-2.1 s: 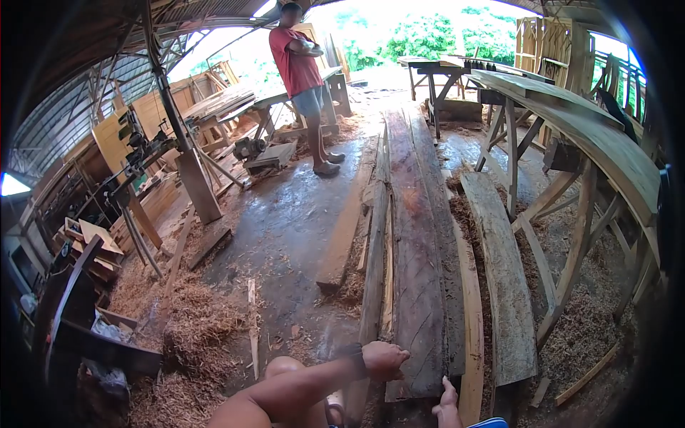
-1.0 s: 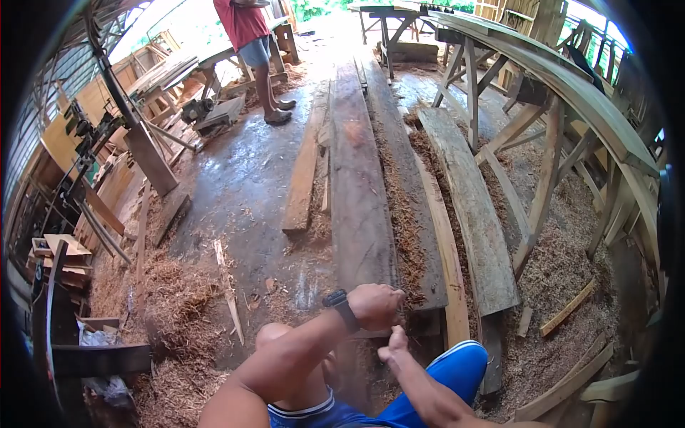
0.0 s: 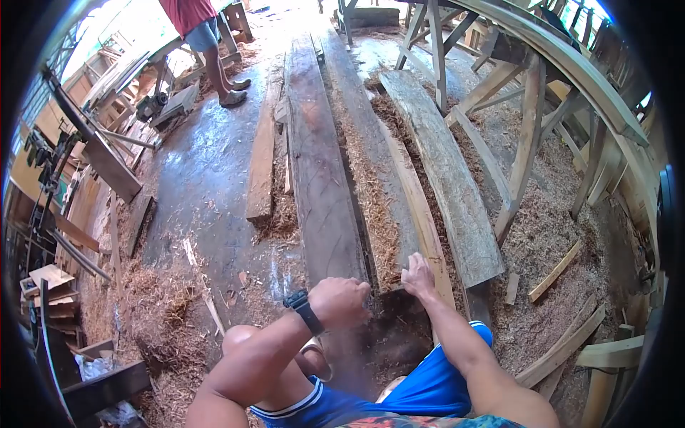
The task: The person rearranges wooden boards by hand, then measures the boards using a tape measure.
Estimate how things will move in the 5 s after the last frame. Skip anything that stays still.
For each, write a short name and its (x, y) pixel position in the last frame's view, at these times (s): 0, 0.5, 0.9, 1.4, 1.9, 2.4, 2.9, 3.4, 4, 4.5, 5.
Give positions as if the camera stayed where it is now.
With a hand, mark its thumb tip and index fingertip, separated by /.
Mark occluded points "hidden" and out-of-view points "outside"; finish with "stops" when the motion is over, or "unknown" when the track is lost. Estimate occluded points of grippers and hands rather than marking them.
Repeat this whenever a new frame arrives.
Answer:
long plank with one red-stained face: (364, 155) (369, 155) (371, 153) (363, 144) (362, 150) (365, 153) (361, 161) (373, 163) (398, 155) (405, 164) (396, 159)
left hand: (365, 313)/(358, 294) (391, 296)/(380, 293) (378, 281)/(383, 287) (381, 278)/(385, 280) (391, 284)/(392, 284) (395, 276)/(396, 276) (395, 270)/(397, 269) (400, 298)/(414, 294) (400, 309)/(416, 321) (414, 348)/(407, 345) (409, 384)/(408, 376)
right hand: (407, 269)/(411, 256) (416, 260)/(425, 267) (422, 250)/(421, 263) (421, 249)/(430, 252) (418, 248)/(424, 254) (430, 245)/(428, 252) (416, 250)/(429, 261) (403, 300)/(428, 287) (404, 277)/(430, 252) (420, 267)/(438, 252) (419, 269)/(435, 256)

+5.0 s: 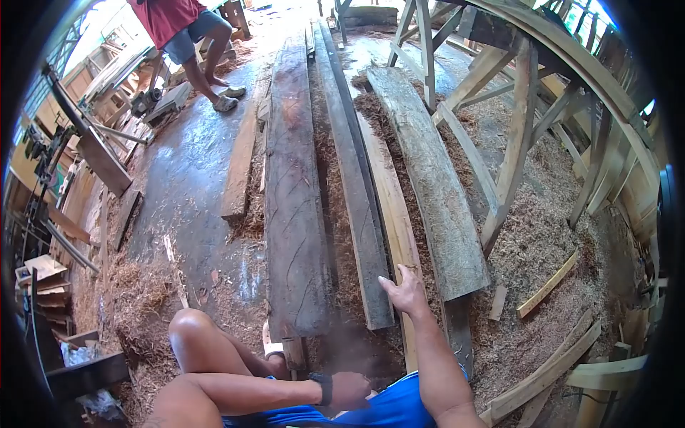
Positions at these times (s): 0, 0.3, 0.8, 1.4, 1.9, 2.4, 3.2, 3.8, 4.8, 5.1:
long plank with one red-stained face: (348, 155) (348, 153) (344, 155) (345, 151) (344, 150) (345, 150) (345, 150) (351, 150) (364, 183) (366, 206)

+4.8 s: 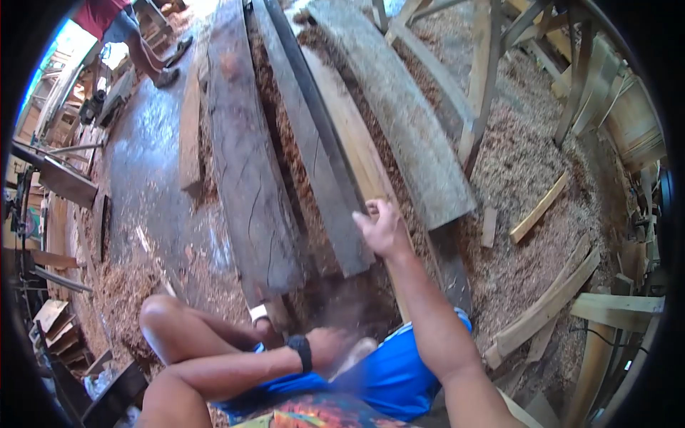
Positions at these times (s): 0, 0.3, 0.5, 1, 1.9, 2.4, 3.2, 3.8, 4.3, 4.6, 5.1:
long plank with one red-stained face: (304, 112) (311, 138) (306, 120) (292, 93) (291, 89) (286, 91) (290, 90) (285, 90) (273, 92) (261, 96) (261, 97)
left hand: (346, 356)/(348, 345) (344, 355)/(347, 339) (355, 300)/(332, 265) (374, 256)/(319, 230) (362, 260)/(318, 232) (351, 265)/(306, 235) (371, 255)/(319, 232) (366, 259)/(313, 233) (328, 271)/(282, 244) (299, 277)/(260, 257) (298, 277)/(273, 272)
right hand: (357, 214)/(371, 204) (356, 218)/(358, 226) (359, 216)/(363, 225) (355, 217)/(357, 233) (337, 233)/(350, 245) (333, 237)/(340, 244) (339, 237)/(359, 242) (335, 241)/(352, 240) (332, 247)/(345, 237) (332, 247)/(347, 231) (327, 247)/(341, 230)

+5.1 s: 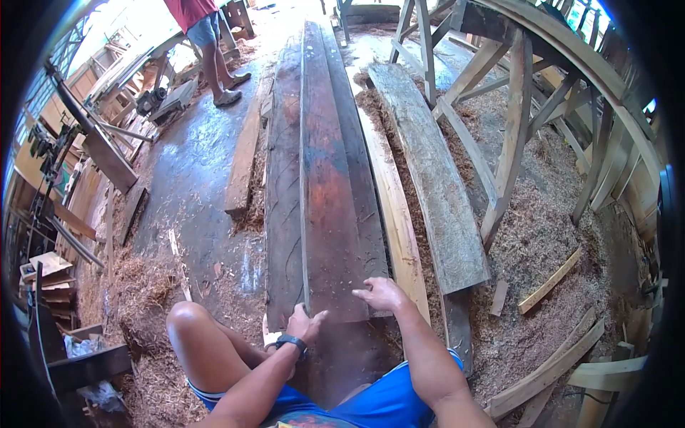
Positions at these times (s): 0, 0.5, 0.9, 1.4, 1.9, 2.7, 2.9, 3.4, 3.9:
long plank with one red-stained face: (325, 152) (323, 155) (319, 153) (314, 151) (311, 146) (293, 151) (282, 140) (252, 151) (248, 148)
left hand: (325, 313)/(301, 305) (326, 312)/(302, 304) (326, 315)/(301, 301) (314, 355)/(297, 314) (302, 312)/(300, 291) (303, 293)/(302, 300) (283, 293)/(277, 315) (212, 284)/(211, 301) (203, 295)/(191, 287)
right hand: (356, 292)/(369, 280) (357, 278)/(372, 282) (357, 279)/(355, 288) (360, 276)/(343, 286) (361, 275)/(341, 286) (348, 271)/(333, 281) (333, 274)/(328, 283) (241, 279)/(256, 293) (268, 348)/(294, 348)

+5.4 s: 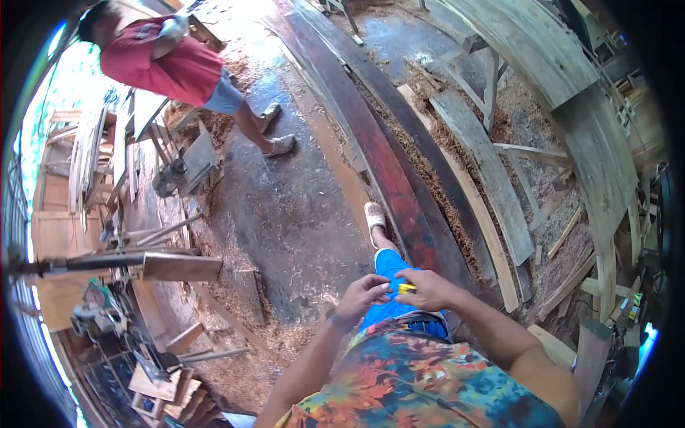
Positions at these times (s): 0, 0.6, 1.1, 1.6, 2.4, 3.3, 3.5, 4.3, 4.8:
yellow tape measure: (406, 289) (399, 186) (361, 216) (301, 172) (300, 168) (294, 169) (293, 169) (291, 170) (288, 171)
left hand: (386, 285)/(389, 283) (247, 164)/(245, 161) (283, 205)/(272, 202) (268, 208)/(263, 191) stops
right hand: (399, 298)/(400, 280) (394, 193)/(396, 196) (364, 202)/(364, 206) (315, 163)/(309, 167) (311, 163)/(309, 164) (307, 162)/(302, 165) (306, 162)/(301, 166) (303, 164)/(299, 168) (300, 166)/(296, 169)

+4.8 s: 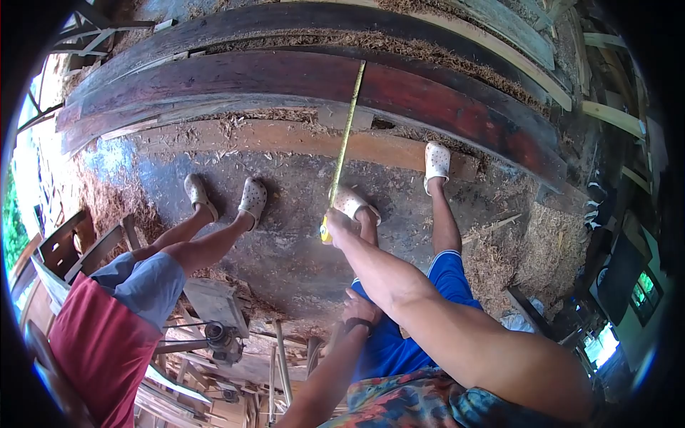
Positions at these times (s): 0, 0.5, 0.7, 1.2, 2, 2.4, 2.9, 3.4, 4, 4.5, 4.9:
yellow tape measure: (325, 231) (326, 235) (327, 236) (330, 239) (347, 246) (400, 233) (444, 240) (445, 259) (528, 246) (549, 257) (551, 258)
left hand: (383, 299)/(346, 291) (380, 299)/(345, 291) (381, 298)/(345, 291) (382, 299)/(344, 290) (384, 300)/(343, 290) (383, 305)/(349, 296) (381, 312)/(350, 301) (399, 321)/(376, 309) (441, 296)/(417, 295) (478, 342)/(453, 329) (471, 342)/(455, 327)
right hand: (328, 210)/(326, 216) (329, 213)/(326, 219) (329, 213)/(328, 219) (333, 216)/(333, 221) (344, 226)/(345, 229) (394, 212)/(392, 215) (436, 220)/(432, 224) (431, 246)/(430, 250) (522, 239)/(520, 238) (533, 267)/(530, 266) (528, 258)/(525, 257)

